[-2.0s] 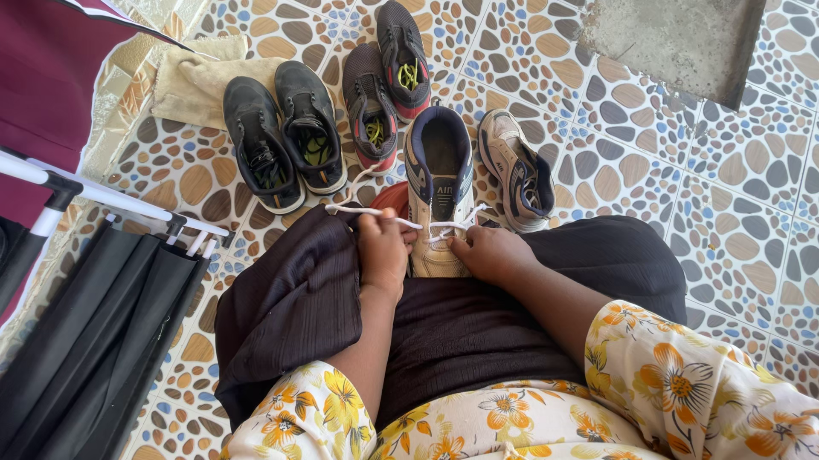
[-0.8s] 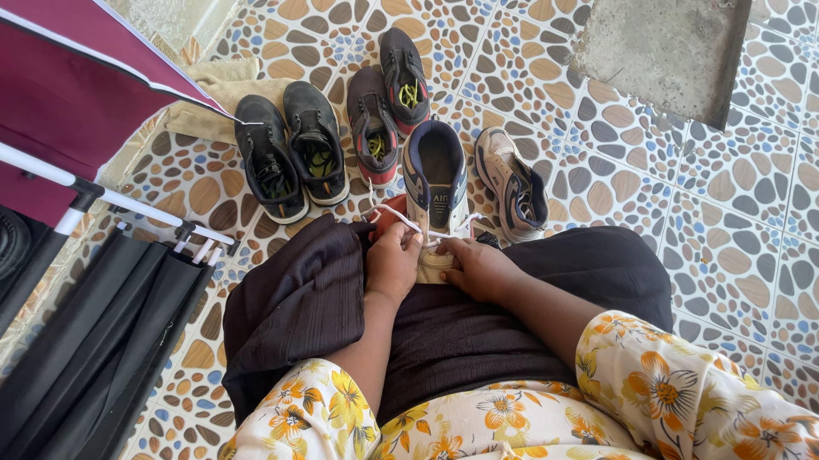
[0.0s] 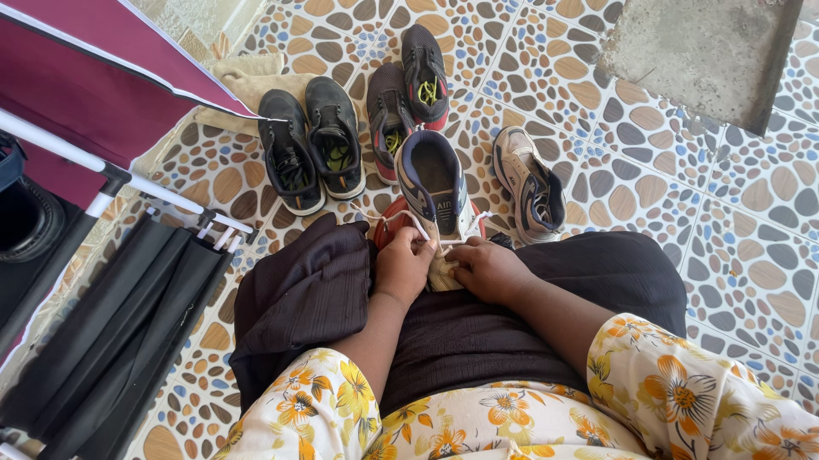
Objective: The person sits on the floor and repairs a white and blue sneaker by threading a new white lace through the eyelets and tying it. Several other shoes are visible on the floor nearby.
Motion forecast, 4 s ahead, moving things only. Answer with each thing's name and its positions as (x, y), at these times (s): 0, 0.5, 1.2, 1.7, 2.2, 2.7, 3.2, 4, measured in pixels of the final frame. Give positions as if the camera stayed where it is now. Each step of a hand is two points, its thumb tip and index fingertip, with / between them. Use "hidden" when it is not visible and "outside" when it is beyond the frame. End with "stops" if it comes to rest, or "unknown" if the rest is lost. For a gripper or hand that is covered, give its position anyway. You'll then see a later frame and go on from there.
white and blue sneaker: (439, 208) (442, 206) (437, 193) stops
white shoelace: (426, 235) (423, 231) (446, 195) (435, 205) (441, 219) (452, 221) (457, 224) (459, 224)
left hand: (433, 241)/(423, 237) (426, 233)/(418, 232) (454, 231)/(449, 223) (433, 212)/(445, 197) (429, 204)/(432, 191) (458, 228)/(456, 214) (455, 228)/(452, 223) (455, 227)/(451, 223)
right hand: (454, 274)/(450, 261) (450, 275)/(440, 256) (455, 204)/(439, 208) (443, 224)/(450, 222) (443, 263)/(440, 239) (461, 213)/(462, 212) (463, 233)/(461, 212) (465, 230)/(463, 222)

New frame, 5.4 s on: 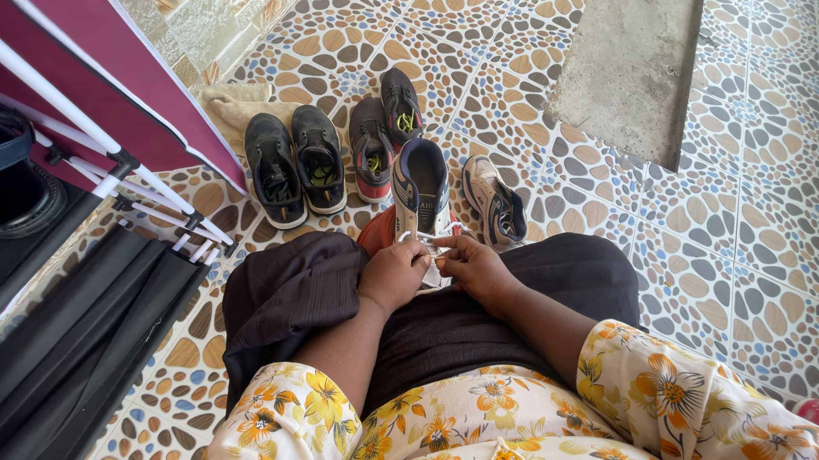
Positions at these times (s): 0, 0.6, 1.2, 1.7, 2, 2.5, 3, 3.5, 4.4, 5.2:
white and blue sneaker: (422, 210) (425, 212) (427, 232) (427, 233) (426, 225) (429, 219) (438, 212) (437, 208) (426, 207) (427, 207)
white shoelace: (431, 249) (429, 248) (432, 254) (419, 272) (419, 260) (423, 256) (420, 255) (419, 254) (411, 251) (414, 247)
left hand: (429, 257)/(426, 257) (428, 260)/(424, 260) (426, 246)/(422, 246) (409, 253)/(406, 248) (417, 263)/(415, 255) (426, 267)/(418, 252) (324, 248)/(298, 228) (276, 267)/(272, 256) (235, 332)/(261, 335) (230, 337)/(249, 335)
right hand: (438, 265)/(433, 249) (434, 259)/(432, 255) (444, 242)/(441, 259) (428, 279)/(435, 275) (421, 271)/(413, 271) (431, 254)/(427, 263) (442, 249)/(438, 257) (437, 248)/(434, 258) (428, 252)/(427, 264) (437, 252)/(435, 262)

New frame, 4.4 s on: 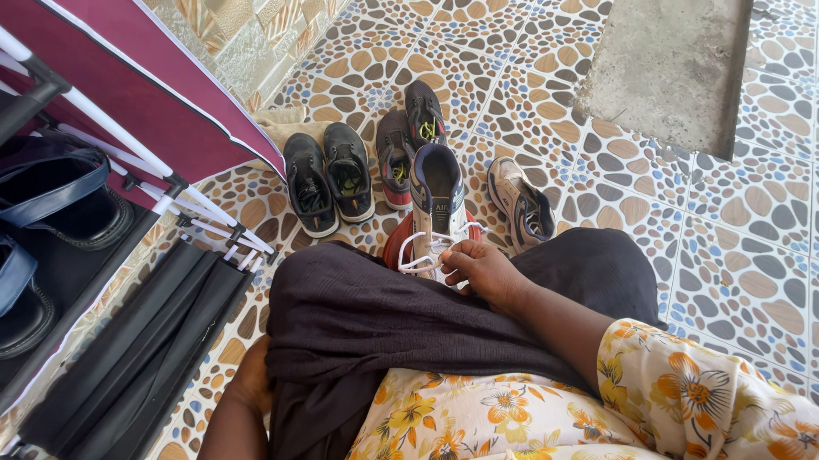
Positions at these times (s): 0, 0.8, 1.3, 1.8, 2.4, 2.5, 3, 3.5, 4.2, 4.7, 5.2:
white and blue sneaker: (439, 212) (441, 212) (433, 209) (432, 205) (432, 210) (431, 216) (428, 224) (431, 221) (433, 230) (431, 234) (426, 236)
white shoelace: (427, 254) (431, 250) (425, 250) (423, 245) (425, 250) (424, 255) (424, 263) (434, 262) (441, 262) stops
left hand: (277, 335)/(300, 337) (273, 339)/(290, 337) (278, 352)/(286, 351) (281, 346)/(283, 346) (279, 359)/(274, 358) (265, 351)/(258, 348) (214, 391)/(172, 375) (440, 224)/(441, 225) (438, 261)/(436, 257) (445, 258)/(445, 261) (441, 261)/(437, 261)
right hand: (444, 255)/(444, 266) (453, 254)/(452, 264) (444, 257)/(443, 266) (443, 255)/(443, 264) (447, 253)/(449, 260) (446, 255)/(448, 264) (448, 255)/(447, 264) (442, 261)/(444, 264) (448, 267)/(453, 264) (439, 274)/(459, 265) (446, 270)/(445, 272)

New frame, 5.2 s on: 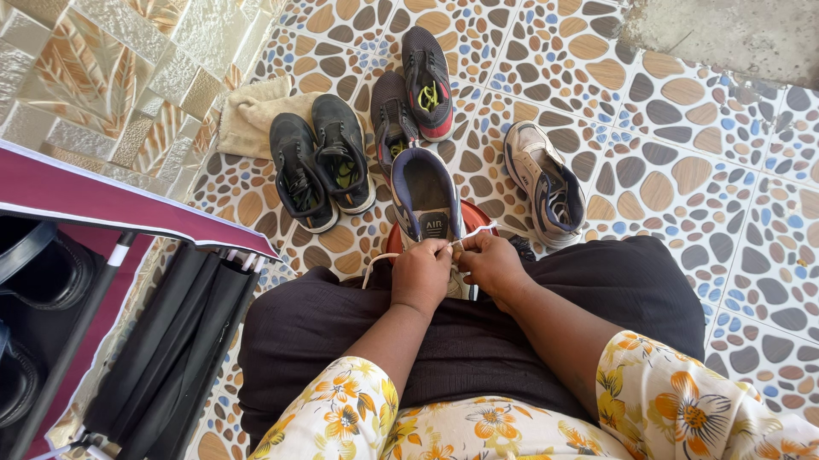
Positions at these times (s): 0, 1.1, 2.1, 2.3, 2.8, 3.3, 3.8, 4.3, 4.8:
white shoelace: (454, 244) (453, 248) (451, 248) (450, 249) (448, 253) (443, 255) (438, 251) (432, 257) (436, 262)
left hand: (448, 247)/(446, 245) (449, 255)/(444, 258) (445, 250)/(442, 251) (446, 251)/(443, 252) (442, 247)/(437, 246) (436, 246)/(434, 245) (430, 258)/(419, 228) (435, 262)/(430, 229) (449, 265)/(444, 252)
right hand: (455, 254)/(456, 255) (456, 255)/(456, 255) (456, 256)/(455, 255) (454, 256)/(453, 256) (449, 257)/(452, 252) (446, 257)/(446, 252) (455, 250)/(450, 233) (441, 261)/(439, 256) (445, 240)/(453, 263)

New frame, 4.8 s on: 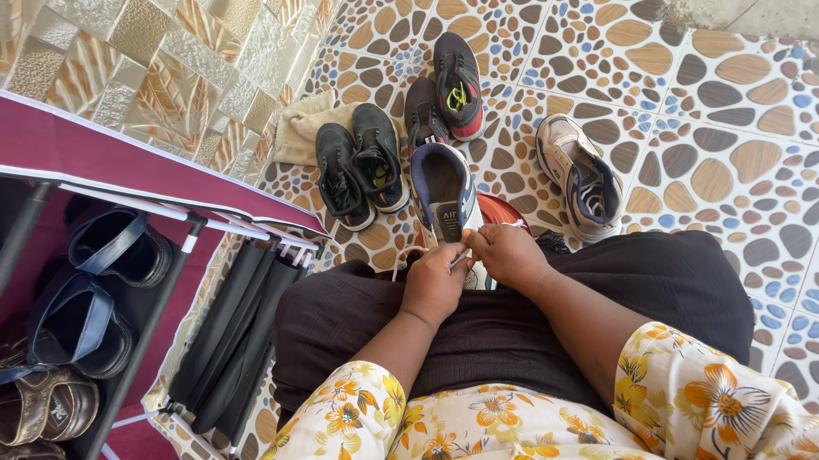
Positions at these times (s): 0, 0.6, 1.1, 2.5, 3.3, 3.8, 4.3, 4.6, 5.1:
left hand: (471, 259)/(465, 247) (456, 252)/(454, 248) (458, 249)/(456, 245) (460, 244)/(462, 242) (462, 240)/(461, 243) (456, 241)/(452, 243) (454, 245)/(447, 242) (445, 245)/(442, 240) (441, 252)/(436, 225)
right hand: (466, 235)/(477, 256) (459, 250)/(458, 243) (475, 230)/(485, 246) (471, 248)/(473, 249) (464, 248)/(468, 250) (464, 254)/(467, 246) (460, 261)/(456, 244) (464, 261)/(456, 246) (469, 244)/(474, 235)

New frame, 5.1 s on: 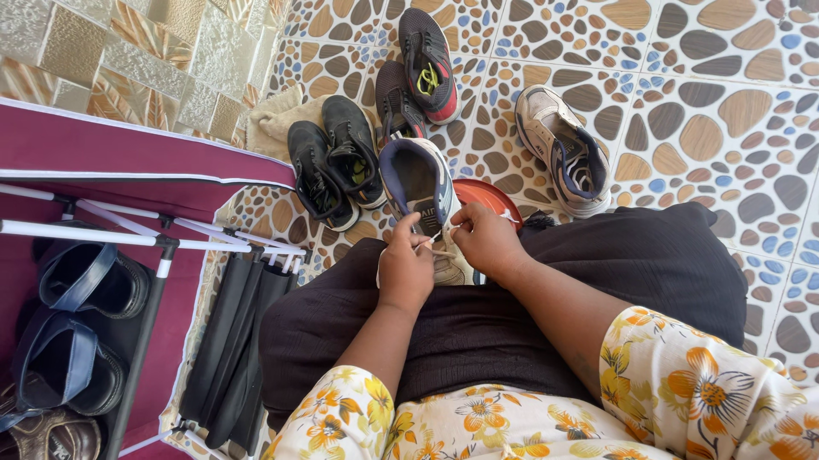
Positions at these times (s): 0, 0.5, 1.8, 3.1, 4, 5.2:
white shoelace: (435, 240) (436, 240) (434, 242) (437, 244) (433, 236) (450, 232)
left hand: (426, 244)/(418, 216) (432, 242)/(423, 218) (430, 243)/(440, 249) (446, 249)/(443, 246) (431, 238)/(430, 237) (443, 236)/(441, 236)
right hand: (454, 232)/(459, 223) (439, 236)/(441, 235) (437, 237)/(438, 237) (441, 229)/(457, 241) (451, 214)/(466, 225) (457, 210)/(463, 203)

